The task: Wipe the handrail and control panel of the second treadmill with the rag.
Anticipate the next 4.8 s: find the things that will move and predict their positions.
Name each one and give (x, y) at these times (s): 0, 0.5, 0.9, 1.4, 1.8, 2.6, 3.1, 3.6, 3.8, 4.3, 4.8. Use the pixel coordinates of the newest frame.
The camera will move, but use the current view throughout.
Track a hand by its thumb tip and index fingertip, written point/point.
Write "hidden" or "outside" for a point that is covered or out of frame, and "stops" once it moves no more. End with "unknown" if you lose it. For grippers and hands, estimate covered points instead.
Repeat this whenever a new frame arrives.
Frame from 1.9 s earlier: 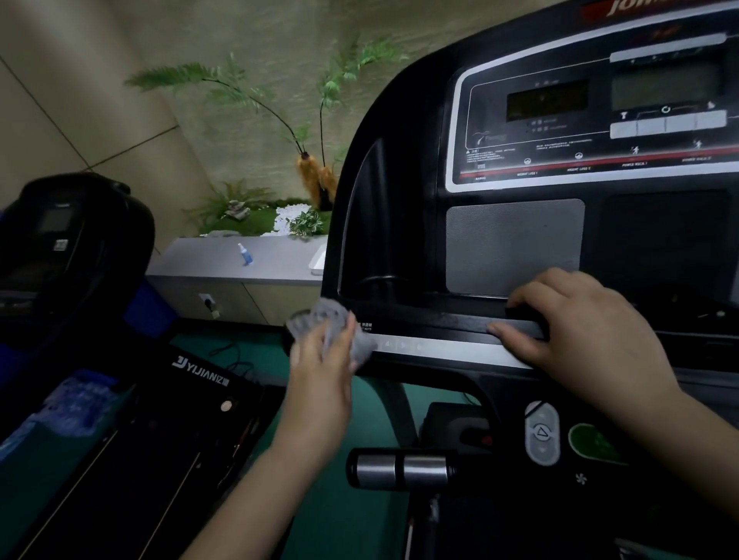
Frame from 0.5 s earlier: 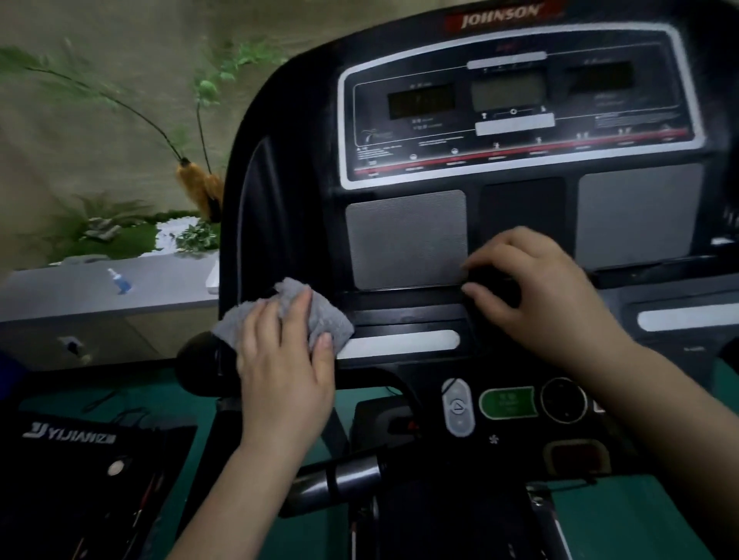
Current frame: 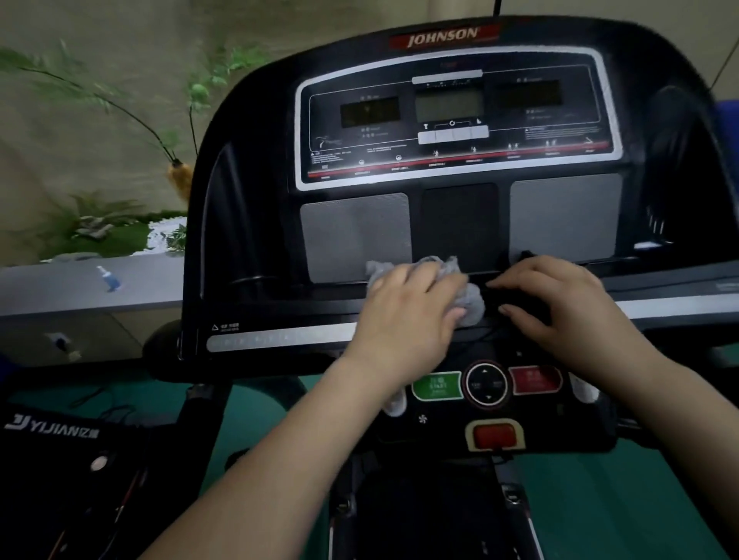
gray cleaning rag: (430, 286) (375, 289) (307, 295) (315, 284) (378, 226) (590, 260) (589, 262) (545, 272) (676, 257) (670, 261) outside
black clip with cord: (522, 289) (534, 292) (542, 274) (455, 287) (417, 270) stops
left hand: (454, 310)/(454, 280) (407, 309)/(400, 281) (335, 306)/(324, 284) (328, 293)/(317, 284) (386, 233)/(350, 195) (461, 291)/(452, 282) (463, 291)/(452, 284) (464, 291)/(452, 285) (465, 291)/(451, 286) (511, 279)/(497, 279) (505, 278)/(493, 280)
right hand: (504, 312)/(491, 286) (516, 315)/(505, 286) (526, 284)/(523, 255) (451, 297)/(434, 265) (485, 299)/(464, 265) (589, 266)/(588, 265) (588, 274)/(578, 261) (545, 298)/(533, 277) (675, 267)/(658, 255) (676, 286)/(654, 262) (734, 269)/outside

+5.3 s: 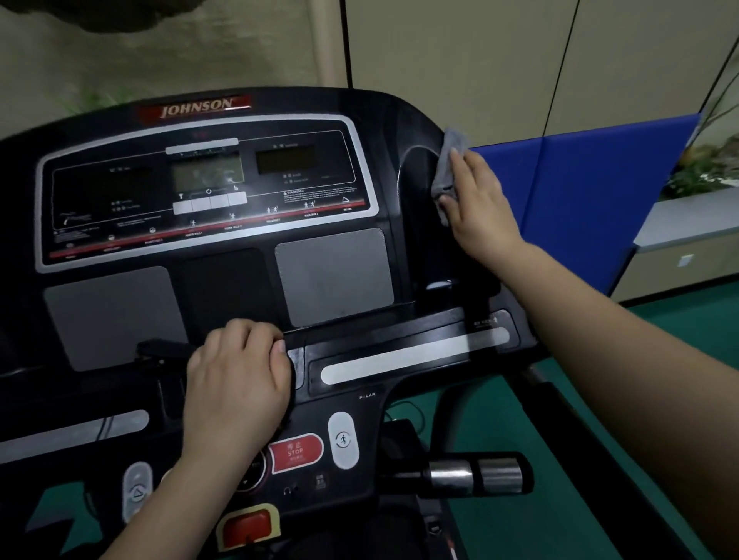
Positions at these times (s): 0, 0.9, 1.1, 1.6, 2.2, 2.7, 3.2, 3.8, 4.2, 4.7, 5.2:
gray cleaning rag: (448, 167) (384, 140) (385, 165) (399, 255) (432, 246) (426, 174) (429, 266) (432, 269) (427, 292) (396, 292) (437, 281)
right hand: (443, 195)/(456, 151) (362, 169)/(359, 135) (364, 198)/(368, 159) (385, 282)/(406, 232) (427, 244)/(432, 218) (423, 213)/(420, 181) (438, 277)/(420, 272) (440, 279)/(420, 273) (432, 298)/(410, 290) (392, 316)/(383, 314) (436, 298)/(432, 294)

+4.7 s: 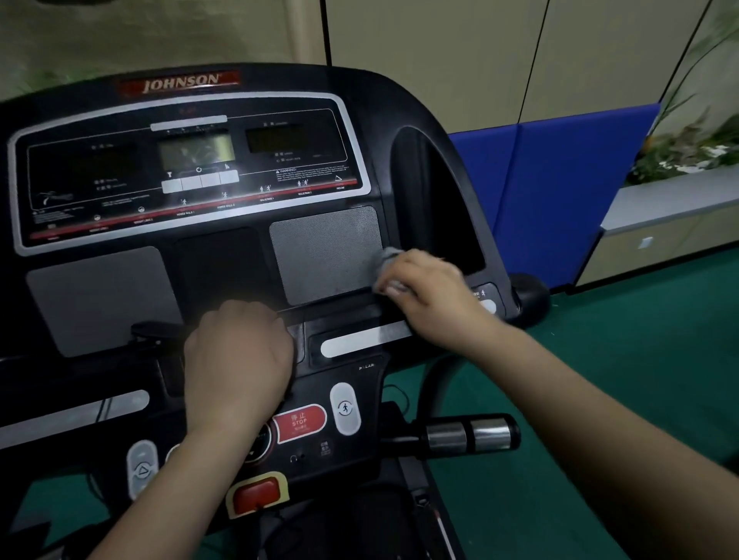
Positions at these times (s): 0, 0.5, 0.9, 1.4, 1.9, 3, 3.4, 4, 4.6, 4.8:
gray cleaning rag: (390, 267) (428, 257) (343, 301) (500, 304) (450, 416) (399, 434) (403, 430) (477, 429) (526, 438) (510, 503)
right hand: (387, 290)/(378, 289) (428, 272)/(423, 270) (368, 354)/(329, 318) (492, 304)/(491, 275) (438, 445)/(439, 405) (381, 440)/(396, 411) (396, 470)/(390, 416) (475, 458)/(476, 412) (518, 453)/(516, 436) (496, 503)/(503, 485)

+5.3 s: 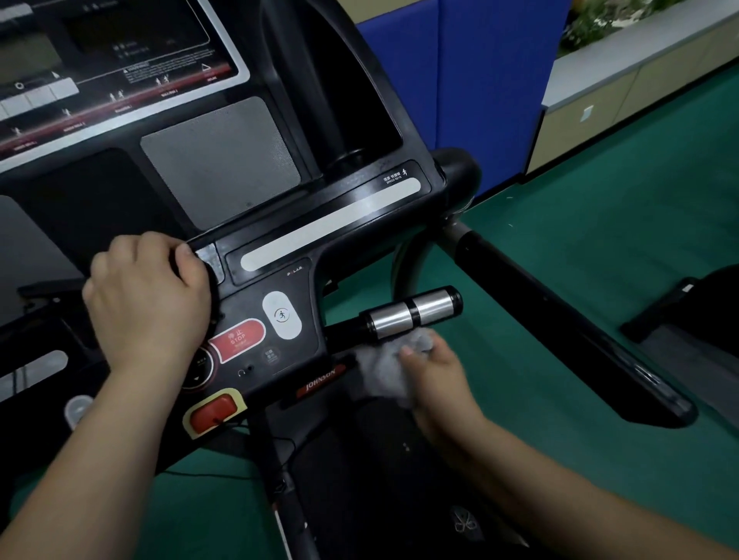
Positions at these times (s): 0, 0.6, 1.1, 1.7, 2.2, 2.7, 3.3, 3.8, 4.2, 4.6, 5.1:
gray cleaning rag: (390, 365) (414, 356) (463, 354) (575, 314) (604, 351) (586, 322) (652, 356) (548, 295) (549, 301) (494, 241) (568, 302)
left hand: (176, 246)/(166, 249) (176, 249)/(165, 250) (319, 321)/(316, 296) (407, 318)/(384, 303) (403, 318)/(385, 303) (531, 370)/(542, 344) (638, 336)/(631, 312) (570, 292)/(524, 277) (567, 305)/(525, 283) (510, 248)/(474, 230) (598, 315)/(538, 296)
right hand: (403, 350)/(401, 346) (414, 346)/(409, 327) (465, 357)/(462, 319) (570, 352)/(555, 327) (632, 405)/(594, 388) (594, 338)/(577, 308) (683, 358)/(679, 319) (667, 388)/(588, 329) (674, 388)/(576, 330) (642, 375)/(581, 336) (578, 293)/(545, 286)

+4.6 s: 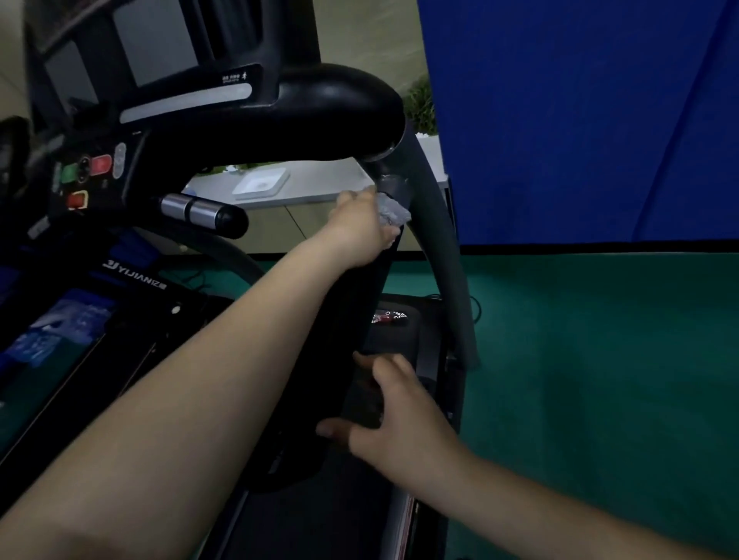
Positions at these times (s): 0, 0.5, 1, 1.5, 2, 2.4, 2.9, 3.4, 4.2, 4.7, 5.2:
gray cleaning rag: (389, 211) (312, 289) (364, 240) (404, 224) (389, 214) (348, 348) (347, 364) (339, 370) (163, 446) (226, 415) (228, 425)
left hand: (398, 227)/(376, 188) (335, 328)/(260, 250) (329, 385)/(294, 323) (329, 383)/(301, 327) (328, 382)/(303, 331) (300, 369)/(303, 332) (277, 415)/(283, 360) (251, 451)/(260, 396) (127, 407)/(189, 375) (222, 449)/(230, 395) (223, 470)/(232, 416)
right hand: (314, 425)/(345, 353) (319, 283)/(308, 258) (371, 278)/(375, 238) (393, 242)/(407, 216) (383, 227)/(392, 204) (334, 388)/(341, 339) (336, 385)/(353, 334) (321, 391)/(338, 341) (129, 446)/(146, 413) (302, 321)/(332, 295) (305, 318)/(334, 291)

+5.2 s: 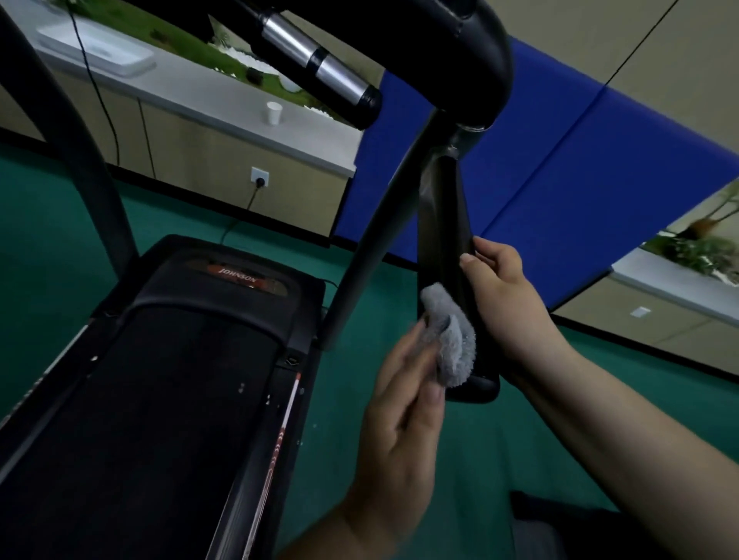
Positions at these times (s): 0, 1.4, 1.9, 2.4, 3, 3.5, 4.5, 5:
gray cleaning rag: (448, 335) (411, 294) (435, 411) (476, 374) (444, 421) (432, 415) outside hidden
left hand: (438, 383)/(454, 326) (413, 280)/(424, 270) (418, 383)/(437, 338) (489, 420)/(500, 379) (435, 363)/(431, 335) (420, 354)/(442, 346) outside unknown
right hand: (471, 248)/(475, 233) (462, 244)/(470, 234) (463, 245)/(473, 235) (457, 250)/(468, 235) (462, 251)/(470, 235) (463, 251)/(472, 235) outside outside

